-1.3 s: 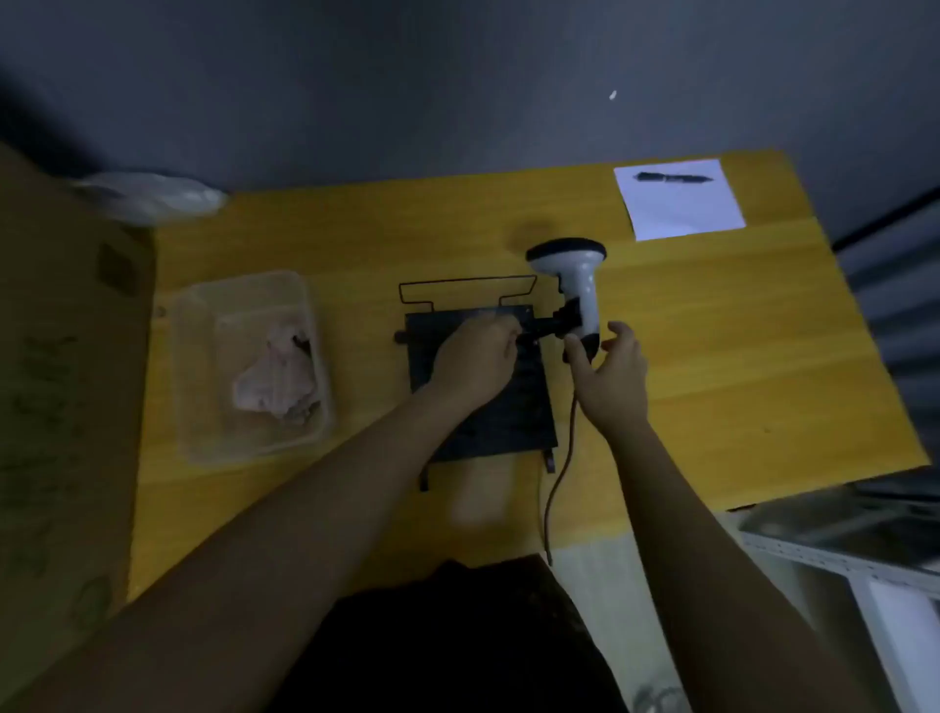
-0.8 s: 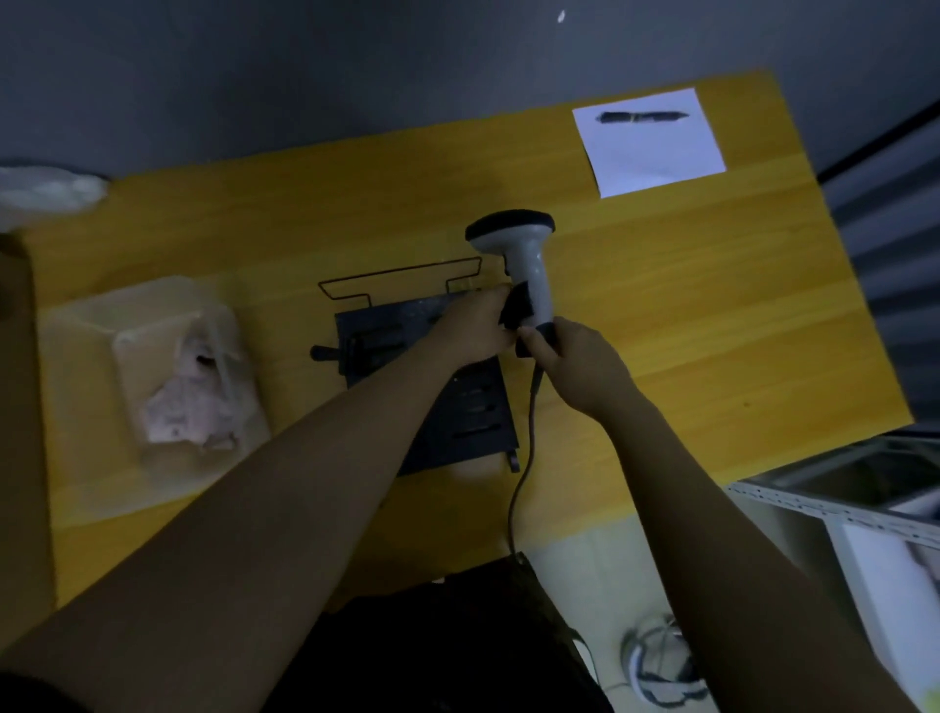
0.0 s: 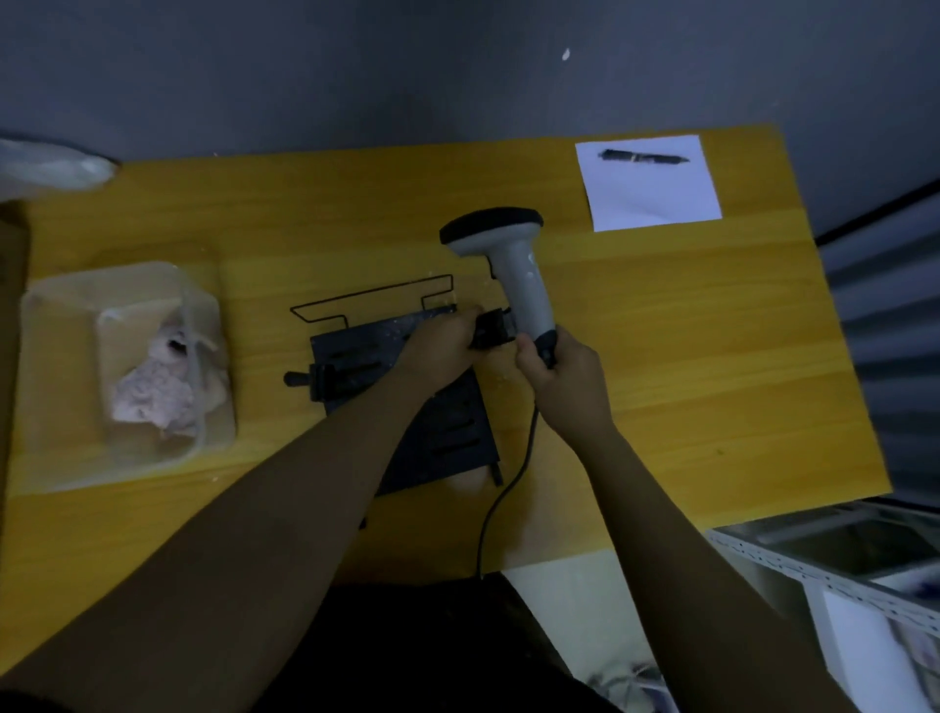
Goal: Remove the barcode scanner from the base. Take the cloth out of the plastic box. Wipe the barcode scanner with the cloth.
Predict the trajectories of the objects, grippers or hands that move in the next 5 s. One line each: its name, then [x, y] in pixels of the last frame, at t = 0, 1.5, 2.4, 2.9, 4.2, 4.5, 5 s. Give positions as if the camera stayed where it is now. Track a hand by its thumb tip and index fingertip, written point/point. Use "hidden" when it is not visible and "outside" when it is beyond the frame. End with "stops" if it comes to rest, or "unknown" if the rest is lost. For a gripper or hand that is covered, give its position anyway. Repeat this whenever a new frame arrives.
gray and black barcode scanner: [517, 275] [306, 236] [118, 303] [149, 302] [184, 339] [322, 389] [231, 364]
pale pink cloth: [166, 385] [166, 385] [163, 390] [159, 389] [282, 402] [285, 428] [256, 357]
black scanner base with clamp: [411, 400] [405, 420] stops
left hand: [484, 344]/[481, 319] [280, 360]/[250, 228] [89, 396]/[104, 385] [96, 355]/[98, 374] [219, 323]/[243, 322] [310, 444]/[278, 397] [266, 439]/[286, 366]
right hand: [518, 339]/[536, 368] [347, 354]/[375, 398] [173, 368]/[214, 402] [194, 361]/[222, 395] [292, 353]/[344, 407] [380, 421]/[396, 413] [308, 390]/[354, 427]

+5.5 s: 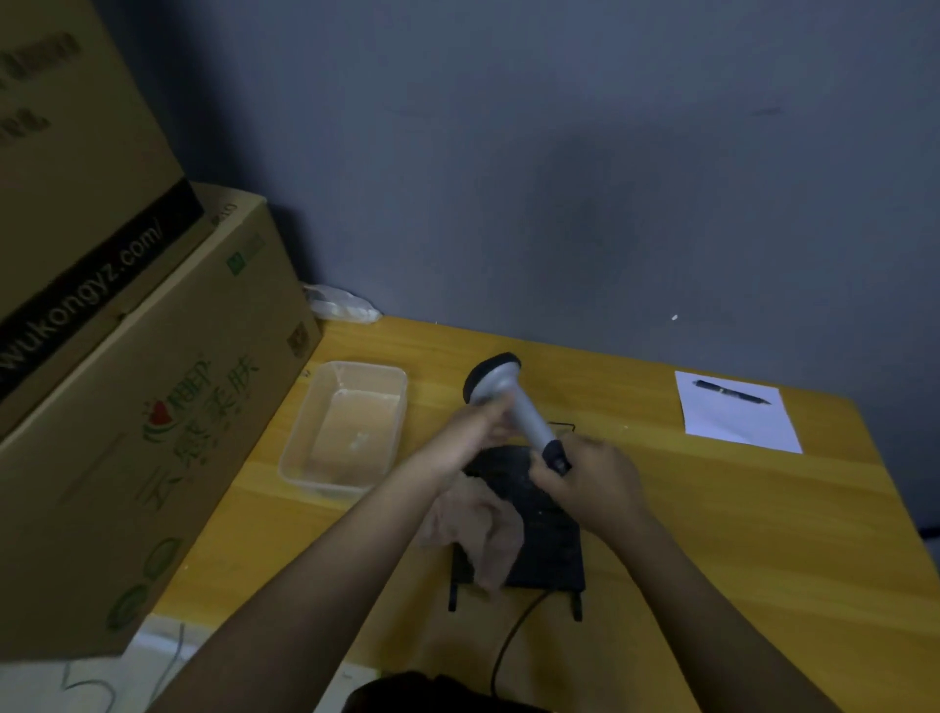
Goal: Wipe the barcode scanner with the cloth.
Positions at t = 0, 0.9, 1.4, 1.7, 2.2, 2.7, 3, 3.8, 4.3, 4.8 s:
gray and black barcode scanner: [515, 406] [418, 419] [427, 407] [439, 405] [417, 389] [434, 374] [440, 368] [466, 361] [461, 347] [459, 340]
pale pink cloth: [476, 525] [486, 493] [455, 439] [480, 467] [448, 449] [461, 456] [476, 435] [468, 457] [494, 382] [484, 426]
left hand: [520, 402]/[520, 424] [420, 427]/[432, 435] [438, 407]/[453, 417] [443, 411]/[456, 415] [417, 391]/[433, 399] [439, 383]/[456, 390] [450, 371]/[461, 375] [469, 353]/[484, 375] [479, 358]/[484, 372] [475, 348]/[465, 370]
right hand: [537, 459]/[568, 474] [510, 472]/[505, 481] [443, 435]/[449, 410] [498, 412]/[509, 417] [470, 452]/[448, 420] [478, 439]/[462, 413] [491, 424]/[478, 404] [481, 407]/[480, 394] [502, 369]/[494, 353] [483, 436]/[478, 408]

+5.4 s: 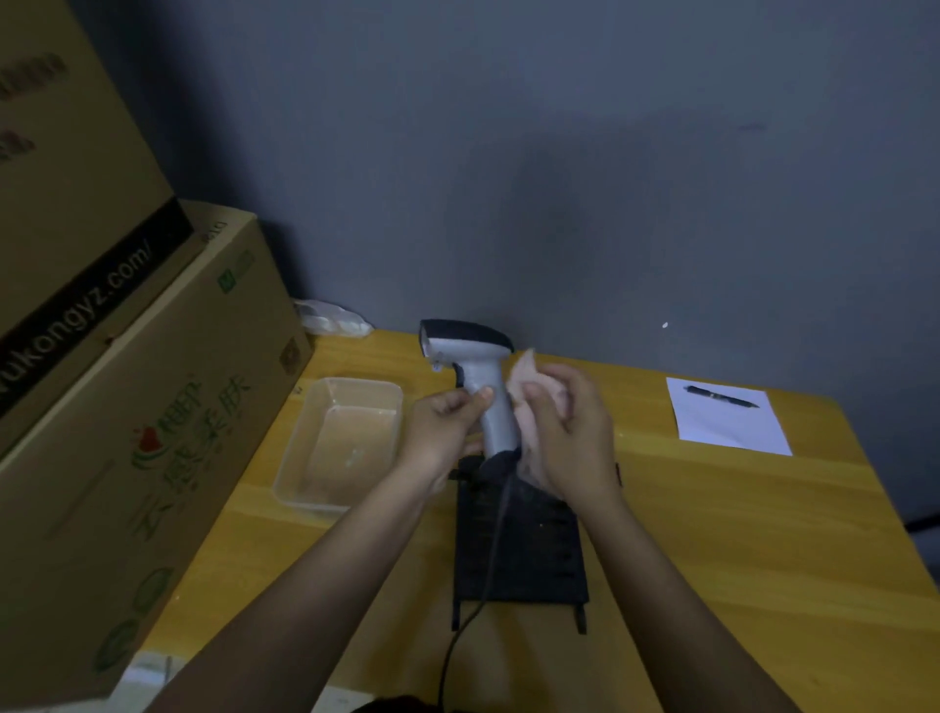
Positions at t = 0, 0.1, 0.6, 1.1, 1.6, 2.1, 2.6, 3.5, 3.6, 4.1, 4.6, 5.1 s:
gray and black barcode scanner: [483, 379] [489, 376] [469, 383] [494, 385] [496, 373] [481, 369] [494, 371] [484, 373] [476, 370] [470, 367] [477, 370] [469, 366]
pale pink cloth: [530, 401] [514, 382] [566, 429] [572, 412] [587, 406] [591, 334] [590, 340] [553, 332] [559, 336] [565, 393] [569, 399] [574, 354]
left hand: [490, 388]/[494, 406] [501, 395]/[510, 411] [498, 365]/[502, 384] [511, 391]/[513, 395] [531, 405]/[514, 384] [500, 401]/[497, 395] [508, 395]/[505, 387] [502, 405]/[496, 396] [494, 399]/[485, 390] [488, 391]/[480, 381] [495, 391]/[486, 381] [486, 390]/[477, 378]
right hand: [535, 383]/[535, 367] [514, 376]/[509, 365] [582, 385]/[578, 368] [578, 382]/[601, 372] [598, 373]/[605, 353] [603, 337]/[607, 326] [590, 326]/[577, 304] [559, 362]/[550, 336] [569, 372]/[559, 346] [559, 350]/[551, 327] [559, 352]/[555, 328] [569, 357]/[541, 344]

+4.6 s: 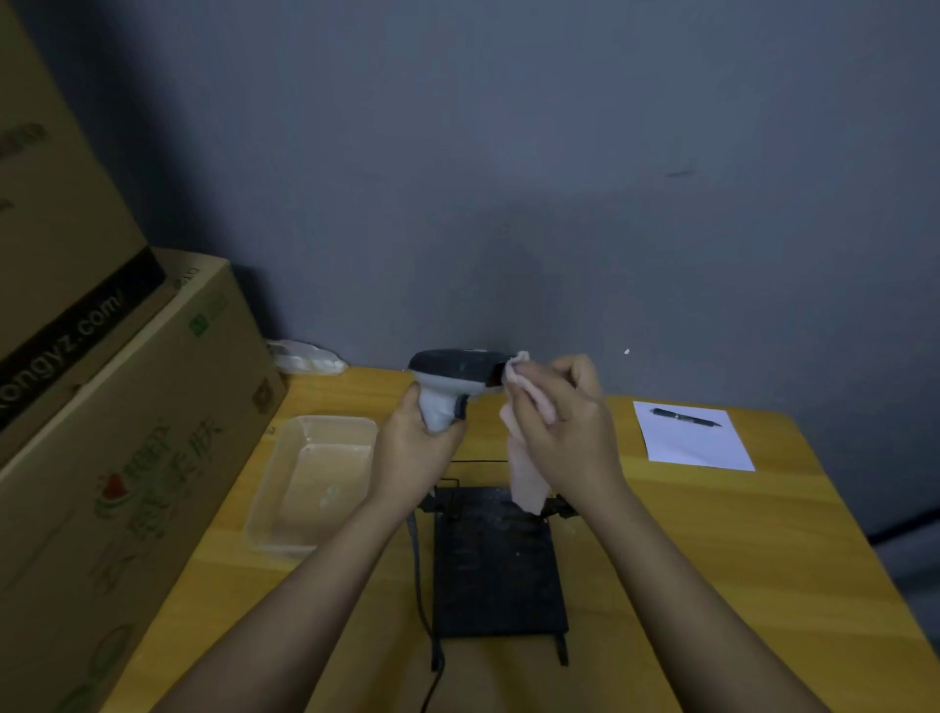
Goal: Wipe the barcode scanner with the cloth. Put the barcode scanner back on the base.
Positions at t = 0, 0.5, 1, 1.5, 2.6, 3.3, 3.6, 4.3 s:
gray and black barcode scanner: [442, 400] [434, 396] [423, 392] [429, 395] [421, 392] [463, 393] [502, 416] [629, 483]
pale pink cloth: [526, 423] [530, 381] [525, 438] [520, 364] [510, 365] [503, 463] [594, 549] [625, 614]
left hand: [460, 420]/[450, 410] [451, 419]/[441, 408] [439, 415]/[434, 402] [446, 418]/[438, 408] [437, 415]/[432, 405] [472, 412]/[465, 399] [515, 439]/[504, 422] [573, 502]/[574, 476]
right hand: [514, 379]/[510, 358] [524, 384]/[499, 373] [529, 367]/[521, 350] [533, 403]/[513, 375] [533, 398]/[506, 367] [465, 453]/[475, 452] [484, 491]/[506, 499] [619, 528]/[630, 566]

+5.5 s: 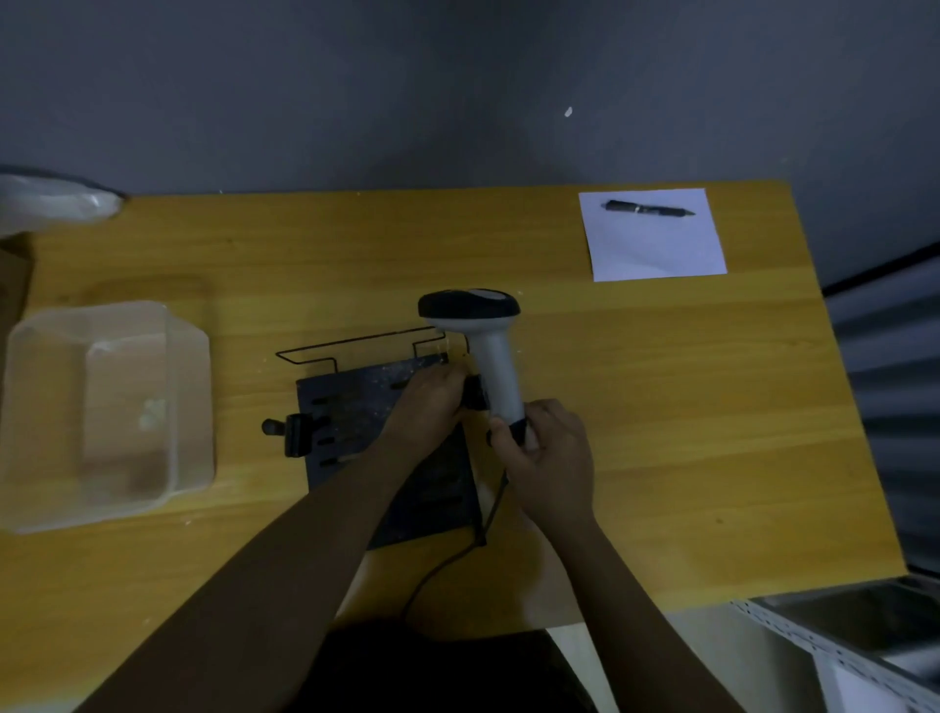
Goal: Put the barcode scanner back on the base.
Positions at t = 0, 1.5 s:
gray and black barcode scanner: [492, 354] [399, 463]
black scanner base with clamp: [386, 448] [262, 590]
left hand: [464, 400]/[465, 388] [177, 402]/[199, 369]
right hand: [498, 418]/[508, 433] [191, 363]/[200, 418]

